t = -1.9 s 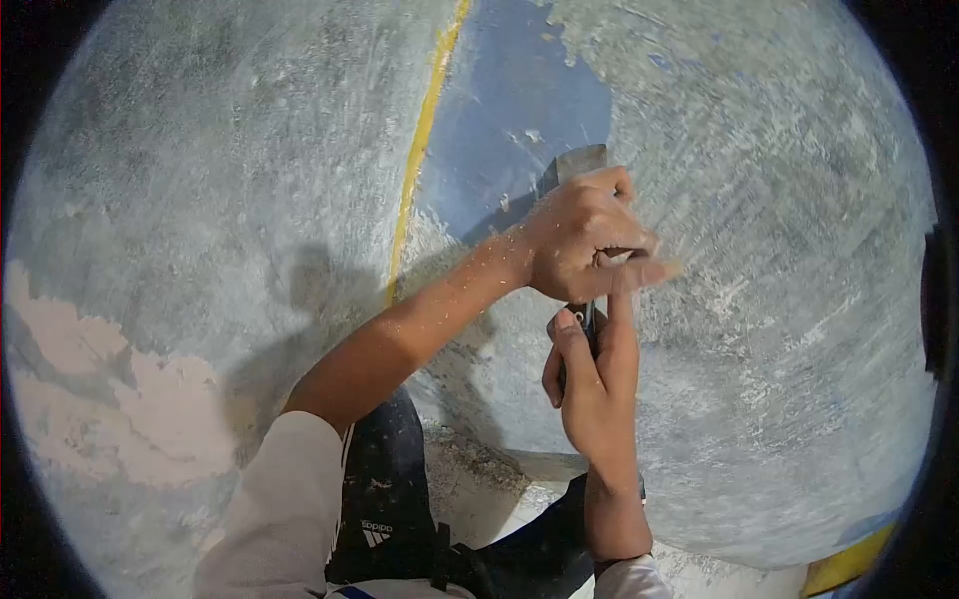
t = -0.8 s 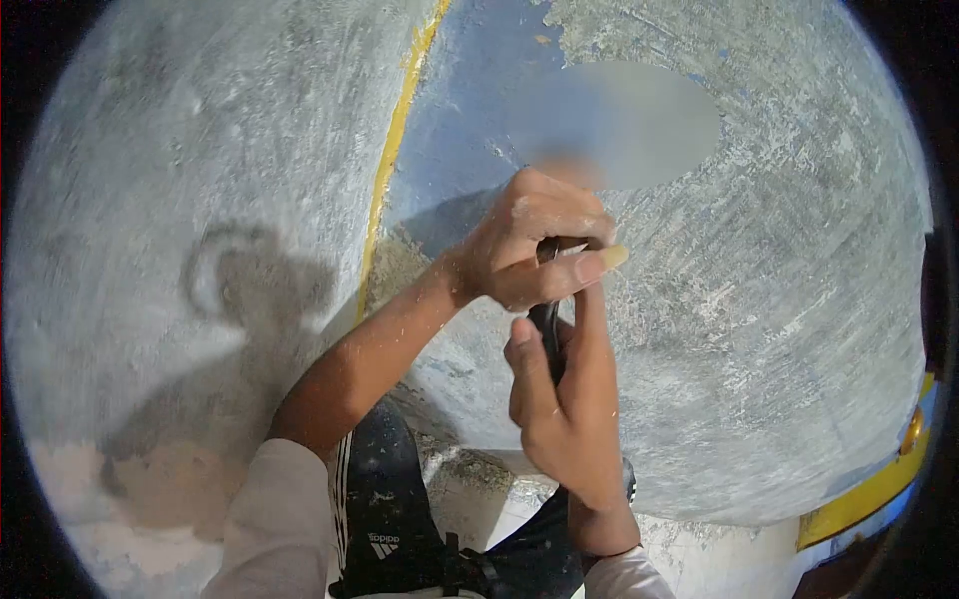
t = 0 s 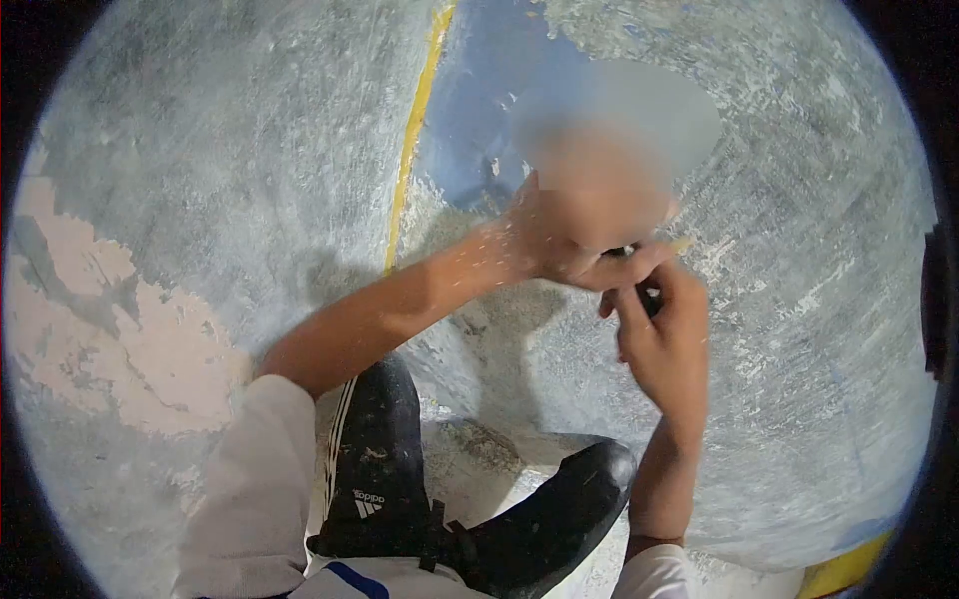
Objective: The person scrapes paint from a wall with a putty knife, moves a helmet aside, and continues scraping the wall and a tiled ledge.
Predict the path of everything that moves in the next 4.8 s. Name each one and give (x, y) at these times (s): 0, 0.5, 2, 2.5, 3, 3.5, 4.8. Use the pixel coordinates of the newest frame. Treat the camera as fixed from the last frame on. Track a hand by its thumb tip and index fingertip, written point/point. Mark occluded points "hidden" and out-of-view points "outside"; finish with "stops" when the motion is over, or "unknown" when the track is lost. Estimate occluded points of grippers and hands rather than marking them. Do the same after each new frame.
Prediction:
metal putty knife with black handle: (617, 244) (588, 167) (504, 444) (649, 541) (638, 518) (611, 519) outside
left hand: (663, 245)/(665, 214) (625, 183)/(615, 155) (509, 436)/(511, 417) (446, 402)/(440, 368) (462, 413)/(457, 383) (561, 463)/(562, 445) (620, 320)/(634, 317)
right hand: (620, 278)/(615, 260) (602, 188)/(600, 183) (527, 481)/(526, 469) (671, 557)/(668, 562) (651, 528)/(632, 546) (648, 526)/(633, 546) outside

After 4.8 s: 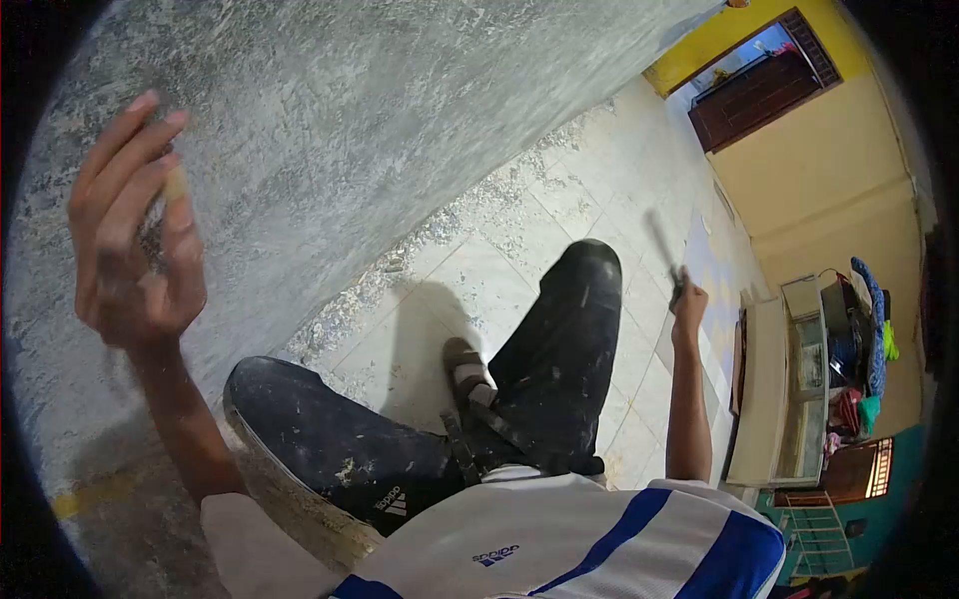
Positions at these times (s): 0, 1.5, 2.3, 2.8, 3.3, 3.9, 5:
metal putty knife with black handle: (670, 265) (629, 297) (629, 276) (613, 266) (612, 249) (611, 218) (753, 239)
left hand: (180, 191)/(180, 160) (552, 67)/(578, 39) (577, 165)/(582, 151) (577, 170)/(576, 156) (579, 168)/(574, 156) (576, 174)/(573, 161) (732, 132)/(724, 134)
right hand: (683, 267)/(679, 293) (632, 308)/(640, 312) (620, 282)/(627, 291) (610, 270)/(614, 280) (608, 253)/(612, 261) (607, 219)/(613, 226) (757, 239)/(755, 246)

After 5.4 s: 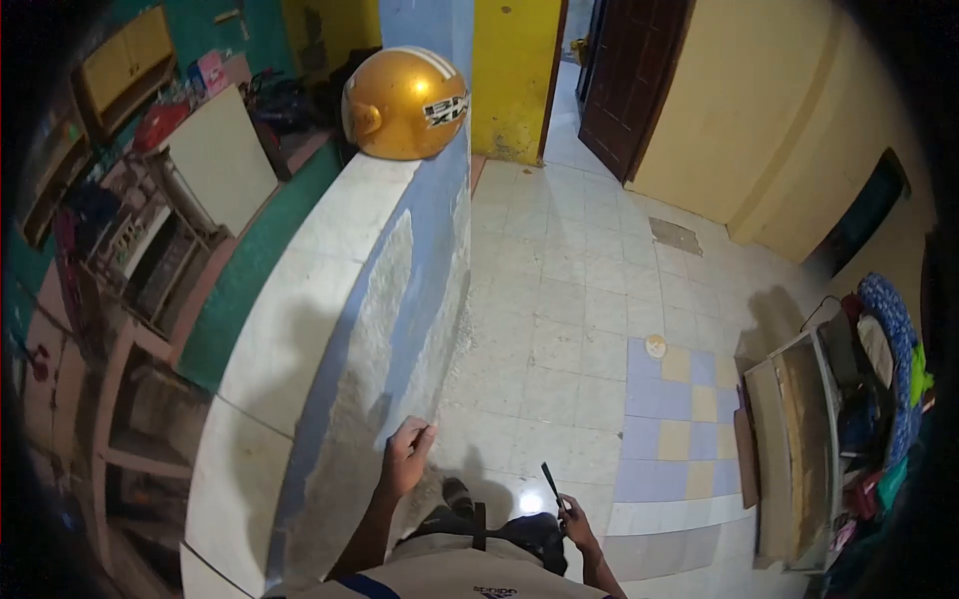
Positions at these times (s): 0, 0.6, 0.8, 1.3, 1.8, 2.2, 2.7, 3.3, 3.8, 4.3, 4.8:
metal putty knife with black handle: (557, 496) (516, 379) (499, 331) (533, 204) (520, 126) (506, 109) hidden hidden (316, 307) (179, 461) (175, 452)
gold helmet with white stripes: (405, 103) (405, 103) (405, 103) (405, 103) (405, 103) (405, 103) (403, 105) (342, 164) (212, 375) (170, 544) (177, 541)
left hand: (434, 431)/(429, 436) (350, 358)/(344, 357) (365, 329)/(360, 323) (324, 311)/(314, 292) (307, 295)/(290, 285) (356, 210)/(331, 191) (412, 103)/(355, 112) (371, 170)/(274, 182) (205, 457)/(141, 464) outside outside
right hand: (559, 510)/(559, 499) (522, 388)/(524, 386) (502, 339)/(504, 336) (516, 203)/(520, 219) (510, 118)/(510, 132) (499, 89)/(492, 92) (437, 67)/(428, 81) (407, 115)/(400, 131) (244, 280)/(249, 290) (167, 472)/(180, 473) (194, 491)/(169, 454)

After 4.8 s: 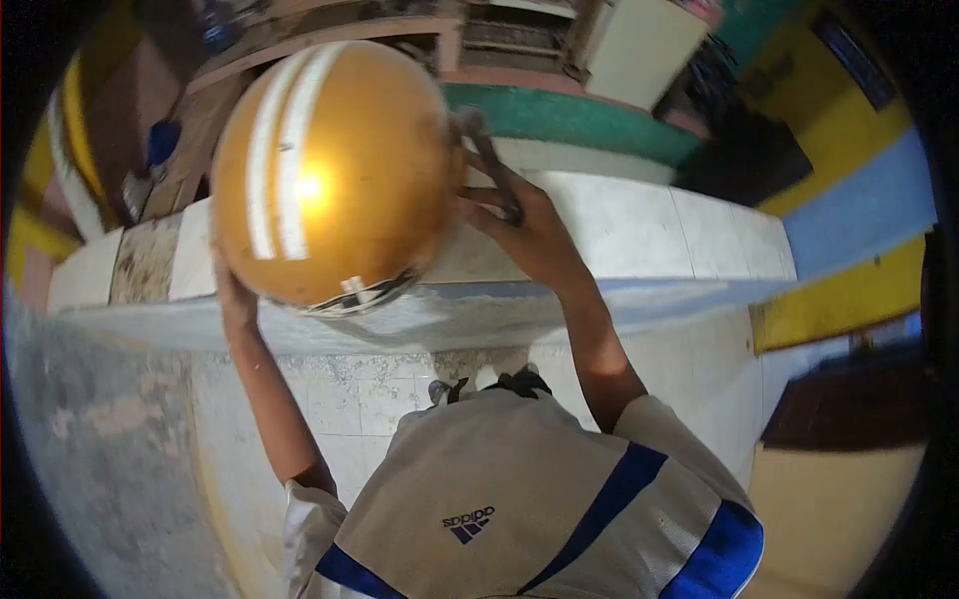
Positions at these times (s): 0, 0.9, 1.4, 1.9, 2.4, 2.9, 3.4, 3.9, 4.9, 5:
metal putty knife with black handle: (493, 166) (704, 333) (733, 304) (711, 313) (709, 314) (715, 311) stops
gold helmet with white stripes: (336, 177) (374, 169) (374, 169) (374, 169) (374, 169) (374, 169) (374, 169) hidden hidden hidden
left hand: (205, 247)/(223, 216) (534, 353)/(548, 231) (667, 317)/(670, 280) (746, 272)/(759, 257) (748, 256)/(753, 243) (745, 258)/(752, 236) (745, 262)/(752, 240) (764, 291)/(773, 289) (759, 283)/(765, 294) (760, 284)/(764, 295)
right hand: (463, 207)/(473, 154) (706, 320)/(729, 316) (731, 300)/(746, 294) (708, 315)/(727, 301) (705, 309)/(726, 298) (714, 306)/(734, 297) (713, 303)/(728, 296) (719, 306)/(741, 297) (710, 305)/(728, 296) (711, 307)/(732, 297)

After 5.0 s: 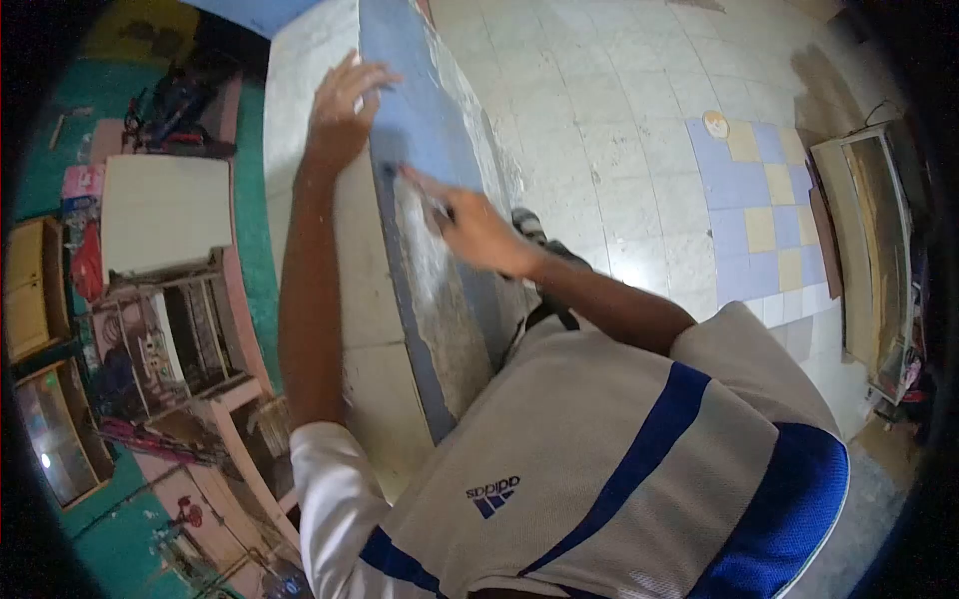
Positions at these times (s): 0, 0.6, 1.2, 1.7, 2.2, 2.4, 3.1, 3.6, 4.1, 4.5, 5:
metal putty knife with black handle: (439, 210) (450, 219) (461, 256) (462, 236) (451, 221) (449, 225) (453, 230) (463, 212) (505, 179) (669, 212) (676, 107)
left hand: (372, 93)/(391, 77) (379, 84)/(396, 76) (368, 84)/(382, 71) (362, 72)/(377, 68) (366, 75)/(375, 74) (356, 70)/(370, 69) (360, 73)/(368, 65) (362, 75)/(370, 61) (350, 74)/(361, 68) (350, 70)/(354, 65) unknown
right hand: (437, 217)/(411, 172) (438, 226)/(409, 182) (440, 231)/(425, 244) (434, 202)/(442, 220) (431, 190)/(418, 199) (430, 186)/(419, 200) (433, 191)/(424, 202) (432, 182)/(430, 195) (494, 137)/(506, 162) (663, 184)/(664, 190) (662, 90)/(663, 93)

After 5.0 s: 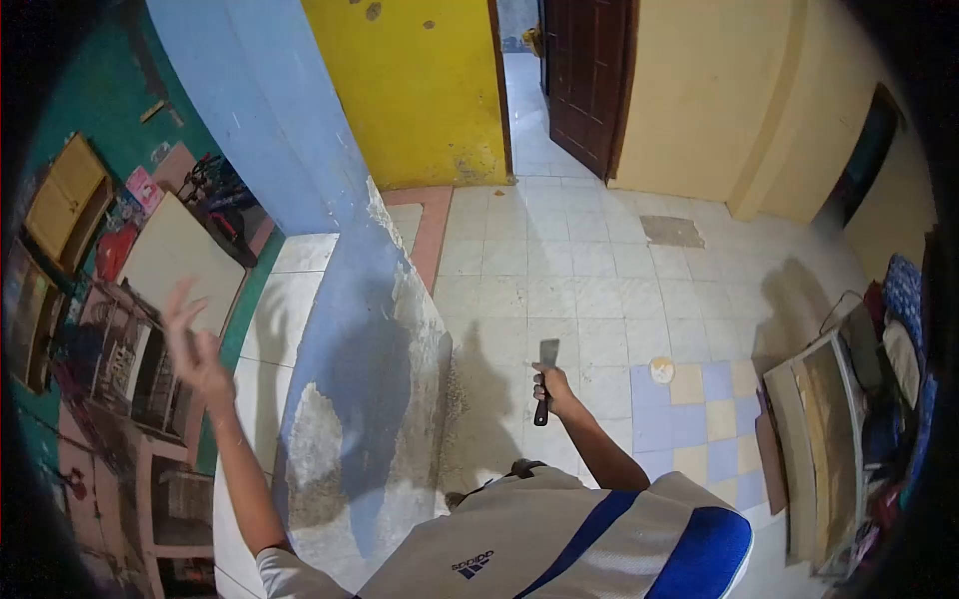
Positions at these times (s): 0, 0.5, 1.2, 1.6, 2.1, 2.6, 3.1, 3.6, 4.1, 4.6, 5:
metal putty knife with black handle: (544, 380) (519, 395) (497, 408) (523, 396) (540, 382) (547, 384) (544, 385) (532, 394) (517, 396) (502, 393) (506, 392)
right hand: (534, 366)/(536, 367) (505, 383)/(512, 385) (481, 398)/(491, 399) (507, 383)/(517, 387) (528, 369)/(537, 373) (535, 369)/(543, 373) (530, 372)/(538, 375) (516, 382)/(524, 384) (499, 386)/(507, 387) (485, 384)/(492, 385) (489, 383)/(490, 384)

